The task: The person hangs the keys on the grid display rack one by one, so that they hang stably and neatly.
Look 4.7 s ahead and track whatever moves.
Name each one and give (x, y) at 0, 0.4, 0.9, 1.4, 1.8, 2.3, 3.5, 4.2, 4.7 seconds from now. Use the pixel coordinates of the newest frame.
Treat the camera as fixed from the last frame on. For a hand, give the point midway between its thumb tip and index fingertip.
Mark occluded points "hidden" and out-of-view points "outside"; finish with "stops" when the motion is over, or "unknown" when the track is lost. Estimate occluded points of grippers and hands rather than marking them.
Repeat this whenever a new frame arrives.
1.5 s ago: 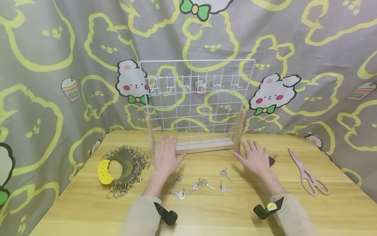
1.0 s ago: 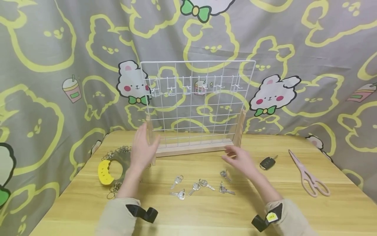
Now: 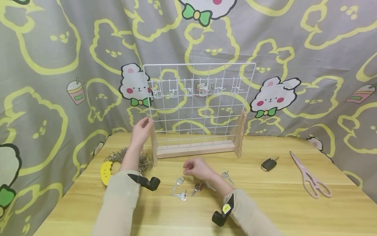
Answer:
silver key with ring: (178, 183) (178, 183) (178, 182) (179, 181) (182, 180) (183, 165) (161, 107) (155, 100) (155, 100)
right hand: (183, 173) (181, 180) (182, 181) (184, 179) (183, 176) (184, 160) (160, 102) (157, 93) (157, 95)

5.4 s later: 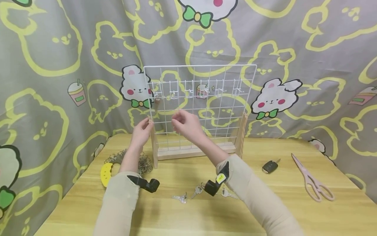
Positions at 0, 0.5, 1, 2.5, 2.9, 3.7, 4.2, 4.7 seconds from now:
silver key with ring: (181, 198) (181, 198) (181, 198) (183, 191) (188, 178) (192, 135) (184, 115) (178, 106)
right hand: (172, 120) (183, 155) (186, 181) (185, 188) (188, 175) (192, 129) (184, 108) (178, 99)

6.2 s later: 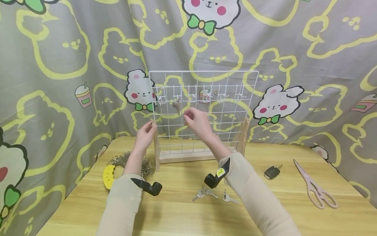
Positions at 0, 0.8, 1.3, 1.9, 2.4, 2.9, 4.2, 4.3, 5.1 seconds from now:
silver key with ring: (200, 195) (200, 195) (200, 195) (198, 194) (197, 194) (198, 182) (200, 140) (200, 138) (196, 115)
right hand: (184, 115) (200, 151) (206, 174) (202, 190) (200, 190) (200, 180) (200, 133) (200, 131) (195, 106)

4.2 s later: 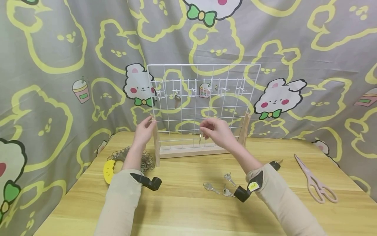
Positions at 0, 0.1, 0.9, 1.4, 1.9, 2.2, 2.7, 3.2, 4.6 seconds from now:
silver key with ring: (200, 136) (200, 134) (195, 110) (195, 103) stops
right hand: (200, 129) (200, 127) (195, 101) (196, 92) (197, 92) (196, 94) (199, 107) (204, 133) (205, 186)

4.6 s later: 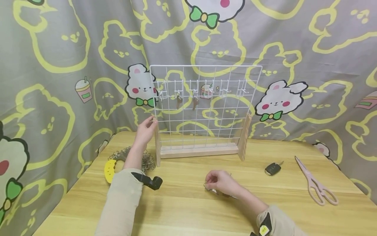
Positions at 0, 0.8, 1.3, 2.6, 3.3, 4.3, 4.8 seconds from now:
silver key with ring: (211, 188) (209, 186) (209, 179) (214, 147) (215, 119) (214, 102) (212, 103)
right hand: (206, 187) (208, 185) (212, 177) (217, 143) (215, 111) (216, 93) (215, 100)

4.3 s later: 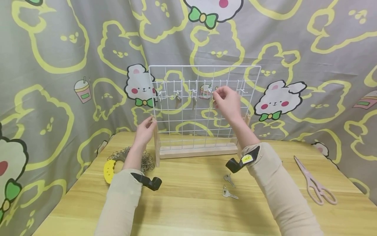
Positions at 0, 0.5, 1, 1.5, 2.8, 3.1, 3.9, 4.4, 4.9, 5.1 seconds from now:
silver key with ring: (229, 179) (229, 179) (229, 179) (229, 179) (229, 178) (229, 179) (231, 170) (231, 157) (230, 142) (231, 136)
right hand: (215, 93) (214, 100) (215, 115) (219, 139) (231, 176) (231, 177) (233, 167) (233, 152) (234, 136) (234, 130)

